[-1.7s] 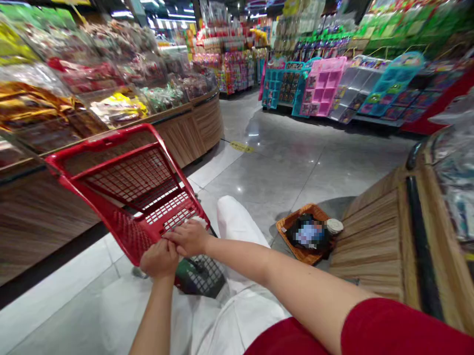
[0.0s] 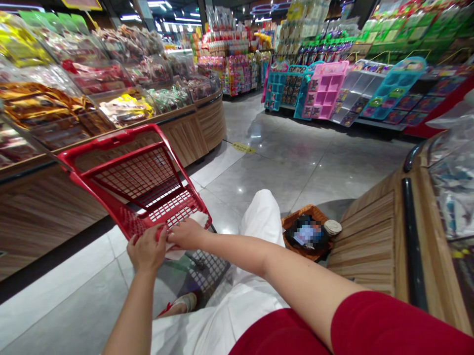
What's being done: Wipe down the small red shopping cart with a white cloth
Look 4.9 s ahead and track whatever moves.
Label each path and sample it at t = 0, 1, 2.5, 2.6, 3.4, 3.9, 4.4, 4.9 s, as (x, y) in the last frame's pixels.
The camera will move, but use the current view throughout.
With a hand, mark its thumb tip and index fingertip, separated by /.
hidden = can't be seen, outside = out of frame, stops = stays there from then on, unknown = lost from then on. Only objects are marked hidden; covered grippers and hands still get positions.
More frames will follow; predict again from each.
small red shopping cart: (142, 193) (147, 203) (147, 203) (147, 202) (148, 200) stops
left hand: (164, 230)/(163, 225) (164, 236)/(168, 235) (166, 233)/(172, 236) (167, 233)/(172, 236) (171, 223)/(176, 225) (169, 222)/(175, 225) (169, 224)/(174, 228) (170, 227)/(175, 233)
right hand: (168, 252)/(168, 239) (186, 243)/(177, 231) (193, 234)/(187, 229) (186, 242)/(179, 236) (192, 226)/(184, 224) (187, 230)/(179, 225) (187, 232)/(179, 224) (195, 224)/(185, 222)

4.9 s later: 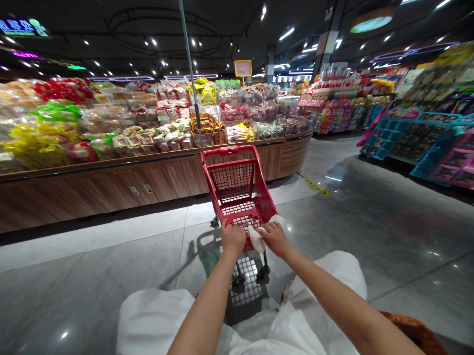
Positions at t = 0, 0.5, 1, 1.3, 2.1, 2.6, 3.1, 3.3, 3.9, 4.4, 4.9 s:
small red shopping cart: (238, 196) (237, 197) (242, 200) (244, 195) (247, 195) (240, 194) (235, 196) (232, 198) (230, 198) (231, 195) (234, 191)
white cloth: (260, 236) (265, 235) (257, 243) (269, 229) (272, 229) (267, 227) (264, 219) (270, 214) (238, 209) (257, 208) (238, 206)
left hand: (243, 227)/(243, 233) (243, 227)/(243, 233) (241, 220)/(239, 212) (240, 207)/(237, 204) (258, 209)/(254, 206) (245, 209)/(241, 207) (227, 209)/(226, 199) (214, 203)/(212, 197) (220, 201)/(214, 203) (224, 198)/(217, 200) (218, 196)/(217, 199)
right hand: (260, 236)/(254, 230) (267, 234)/(260, 229) (256, 244)/(251, 239) (265, 228)/(261, 227) (268, 228)/(268, 219) (252, 222)/(251, 217) (261, 218)/(259, 213) (267, 214)/(266, 208) (234, 207)/(230, 203) (253, 209)/(251, 201) (239, 204)/(230, 198)

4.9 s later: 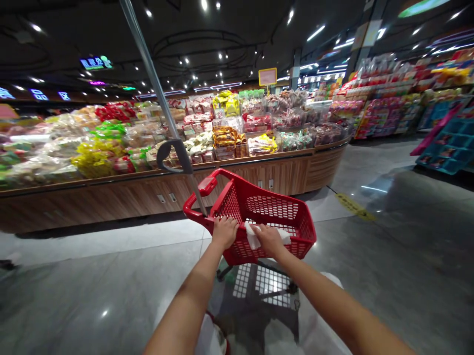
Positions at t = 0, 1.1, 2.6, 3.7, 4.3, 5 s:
small red shopping cart: (256, 219) (254, 219) (262, 221) (270, 223) (276, 224) (277, 208)
white cloth: (259, 236) (284, 236) (284, 238) (272, 238) (251, 236) (272, 238)
left hand: (238, 224)/(237, 227) (246, 224)/(245, 225) (254, 230)/(249, 228) (218, 217)/(222, 214) (224, 219)/(228, 219) (251, 217)/(255, 208)
right hand: (260, 234)/(251, 225) (288, 236)/(282, 227) (286, 238)/(280, 232) (269, 238)/(264, 224) (251, 230)/(244, 222) (281, 239)/(274, 224)

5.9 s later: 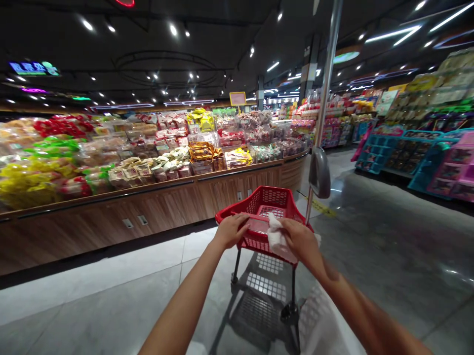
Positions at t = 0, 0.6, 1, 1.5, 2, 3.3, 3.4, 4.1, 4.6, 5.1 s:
small red shopping cart: (265, 221) (261, 217) (257, 216) (249, 216) (245, 216) stops
white cloth: (281, 239) (270, 225) (262, 218) (252, 219) (260, 218) (247, 219) (246, 219) (236, 220) (233, 221) (216, 228)
left hand: (250, 226)/(251, 217) (244, 216)/(241, 223) (245, 215)/(242, 220) (241, 219)/(238, 223) (237, 221)/(234, 223) (271, 228)/(265, 208) (261, 226)/(260, 210) (248, 224)/(251, 211) (254, 226)/(253, 210) (221, 234)/(226, 222)
right hand: (284, 231)/(275, 222) (274, 222)/(266, 217) (256, 223)/(256, 209) (249, 220)/(245, 212) (257, 216)/(253, 210) (267, 213)/(264, 215) (264, 215)/(263, 210) (262, 215)/(258, 209) (260, 214)/(255, 209) (265, 209)/(259, 206)

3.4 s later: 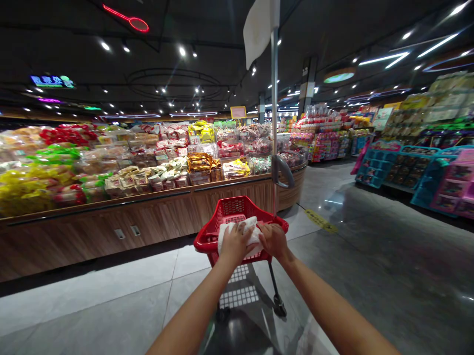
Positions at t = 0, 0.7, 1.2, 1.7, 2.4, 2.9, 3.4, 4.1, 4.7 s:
small red shopping cart: (237, 230) (236, 230) (233, 230) (236, 231) (229, 233) (232, 236) (229, 243) (228, 246) (227, 255)
white cloth: (238, 237) (228, 237) (224, 238) (207, 245) (232, 252) (229, 245) (238, 254) (238, 257) (252, 262)
left hand: (254, 244)/(253, 226) (240, 242)/(244, 228) (247, 244)/(246, 226) (211, 252)/(217, 239) (232, 264)/(241, 249) (232, 241)/(234, 235) (244, 258)/(246, 245) (244, 257)/(246, 247) (258, 262)/(259, 250)
right hand: (258, 232)/(257, 226) (256, 232)/(252, 225) (254, 231)/(249, 225) (259, 226)/(253, 221) (252, 232)/(244, 238) (250, 232)/(252, 240) (264, 242)/(270, 250) (275, 235)/(279, 243) (275, 245)/(278, 252)

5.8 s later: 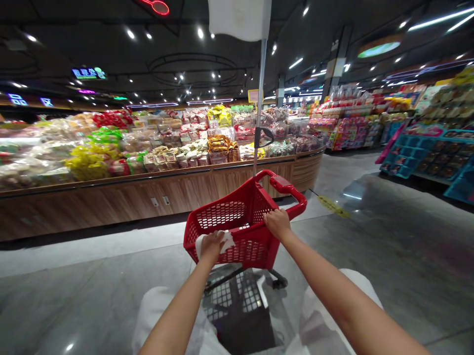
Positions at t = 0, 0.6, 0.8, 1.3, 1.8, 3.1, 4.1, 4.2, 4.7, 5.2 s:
small red shopping cart: (238, 225) (237, 225) (236, 227) (236, 224) (232, 225) (232, 227) (254, 219) (255, 218) (258, 216) (262, 213)
white cloth: (216, 243) (237, 237) (221, 243) (229, 240) (247, 232) (244, 235) (231, 259) (227, 254) (237, 251) (240, 250)
left hand: (224, 240)/(224, 235) (241, 238)/(242, 229) (229, 240)/(229, 233) (234, 240)/(236, 231) (257, 230)/(257, 223) (258, 231)/(255, 223) (233, 265)/(236, 253) (226, 261)/(232, 251) (248, 261)/(250, 253) (258, 258)/(258, 250)
right hand: (264, 214)/(267, 220) (263, 216)/(267, 222) (262, 216)/(266, 223) (262, 215)/(267, 221) (260, 216)/(264, 223) (260, 219)/(263, 223) (251, 242)/(246, 242) (257, 240)/(250, 241) (251, 255)/(250, 258) (262, 252)/(260, 255)

